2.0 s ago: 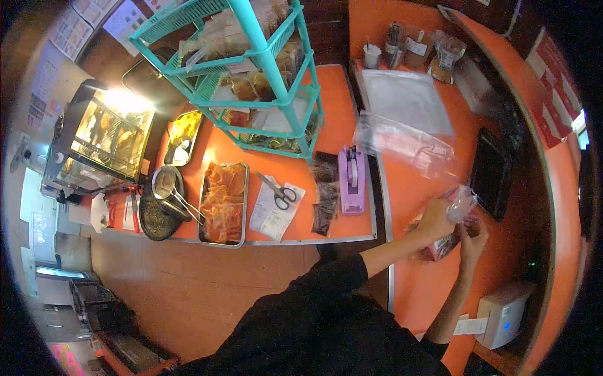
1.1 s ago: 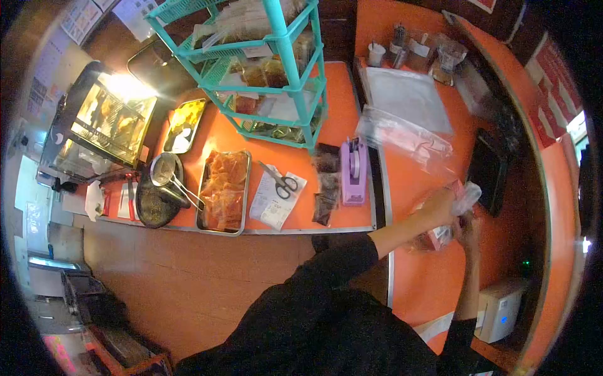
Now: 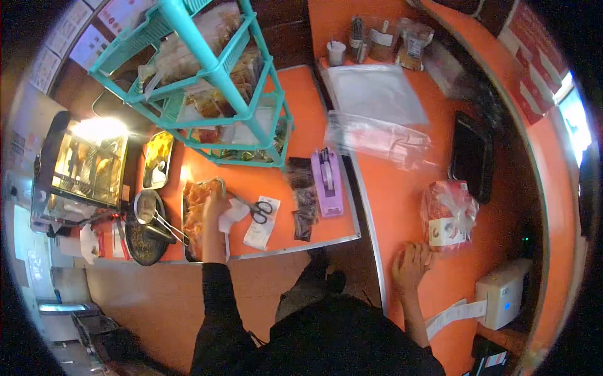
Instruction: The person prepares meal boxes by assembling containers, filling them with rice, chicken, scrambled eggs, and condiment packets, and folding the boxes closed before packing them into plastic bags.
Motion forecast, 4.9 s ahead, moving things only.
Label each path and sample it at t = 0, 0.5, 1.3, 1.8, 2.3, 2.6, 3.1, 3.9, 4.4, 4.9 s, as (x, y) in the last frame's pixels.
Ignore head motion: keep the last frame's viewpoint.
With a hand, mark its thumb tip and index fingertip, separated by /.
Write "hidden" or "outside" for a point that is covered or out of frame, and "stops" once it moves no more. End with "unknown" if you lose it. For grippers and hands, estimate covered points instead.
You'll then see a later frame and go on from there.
red meal box in a tied plastic bag: (449, 216) (449, 216) (449, 216) (449, 216) (449, 216) (449, 216) (449, 216) (458, 216) (467, 250) (489, 261)
white paper receipt: (233, 214) (406, 209) (397, 212) (397, 213) (397, 213) (397, 213) (406, 215) (470, 239) (470, 263) (493, 277)
left hand: (226, 201)/(225, 201) (389, 219)/(401, 198) (382, 250)/(398, 200) (328, 227)/(329, 223) (331, 214)/(333, 216) (331, 227)/(330, 226) (381, 205)/(378, 204) (443, 238)/(439, 239) (449, 243)/(450, 236) (394, 216)/(399, 210)
right hand: (402, 253)/(409, 245) (419, 216)/(423, 203) (393, 240)/(407, 234) (342, 203)/(347, 199) (341, 257)/(345, 259) (356, 249)/(360, 253) (416, 218)/(422, 220) (469, 226)/(468, 219) (467, 294)/(470, 288) (419, 138)/(422, 143)

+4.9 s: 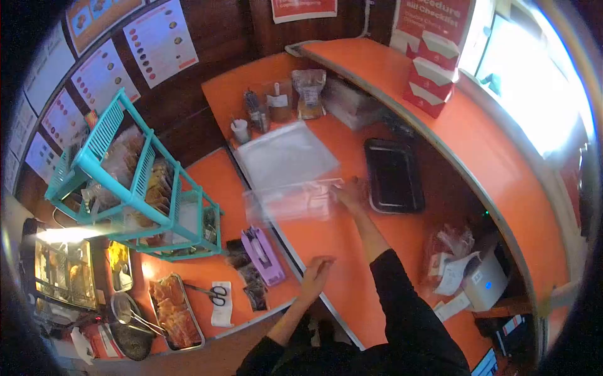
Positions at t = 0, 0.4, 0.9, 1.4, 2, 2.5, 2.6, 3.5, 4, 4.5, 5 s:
clear plastic carrier bag: (297, 200) (302, 207) (306, 224) (354, 242) (348, 207) (366, 188) (391, 187) (340, 268) (349, 260) (350, 267) (372, 263)
left hand: (327, 265)/(331, 258) (304, 237)/(308, 233) (316, 227)/(314, 225) (347, 239)/(349, 240) (335, 211)/(326, 193) (304, 185)/(295, 164) (321, 196)/(311, 172) (303, 266)/(313, 233) (316, 270)/(327, 237) (312, 279)/(315, 258) (323, 286)/(330, 273)
right hand: (334, 183)/(339, 187) (344, 191)/(338, 198) (335, 218)/(349, 207) (332, 245)/(348, 218) (371, 202)/(375, 197) (424, 199)/(433, 202) (451, 182)/(464, 185) (381, 284)/(375, 278) (376, 273)/(377, 247) (380, 277)/(387, 254) (406, 253)/(412, 248)

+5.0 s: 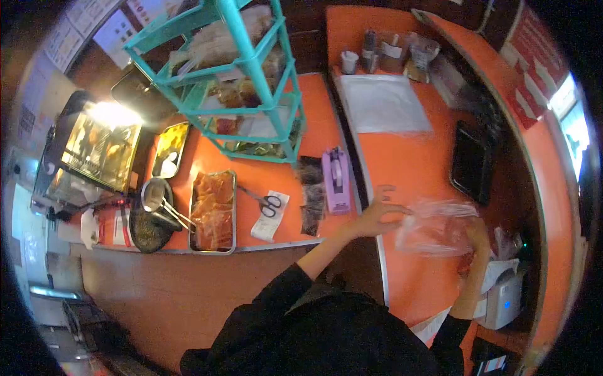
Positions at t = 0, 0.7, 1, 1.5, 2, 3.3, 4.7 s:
red meal box with rice, chicken and egg: (89, 228) (89, 228) (89, 228) (89, 228) (89, 228) (96, 229) (290, 344)
left hand: (394, 228)/(406, 215) (240, 299)/(242, 295) (221, 276)/(224, 269) (252, 237)/(257, 223) (248, 243)/(251, 223) (94, 241)/(98, 241) (301, 301)/(319, 300)
right hand: (460, 236)/(465, 235) (257, 243)/(256, 236) (268, 233)/(274, 224) (270, 241)/(274, 230) (249, 261)/(259, 251) (126, 254)/(129, 258) (333, 363)/(336, 346)

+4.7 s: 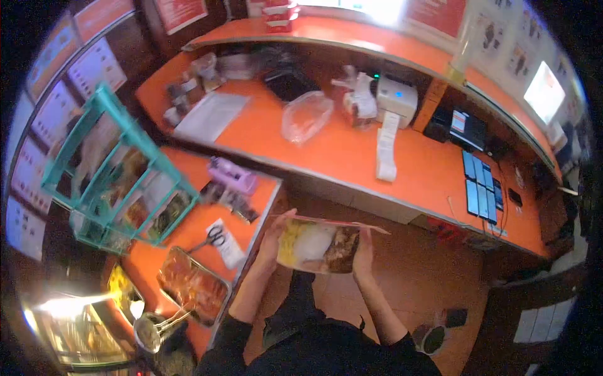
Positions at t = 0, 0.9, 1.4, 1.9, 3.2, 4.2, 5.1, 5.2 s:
red meal box with rice, chicken and egg: (318, 246) (350, 113) (351, 125) (344, 144) (338, 123) (337, 136) (331, 147) (335, 147)
left hand: (284, 221)/(295, 214) (355, 134)/(351, 126) (358, 180)/(357, 164) (367, 220)/(367, 213) (355, 192)/(346, 181) (316, 151)/(310, 151) (307, 142)/(305, 139) (313, 141)/(309, 138)
right hand: (366, 230)/(352, 227) (388, 154)/(389, 146) (375, 145)/(368, 133) (389, 153)/(391, 148) (382, 152)/(374, 147) (357, 137)/(358, 138) (340, 130)/(341, 132) (342, 130)/(343, 134)

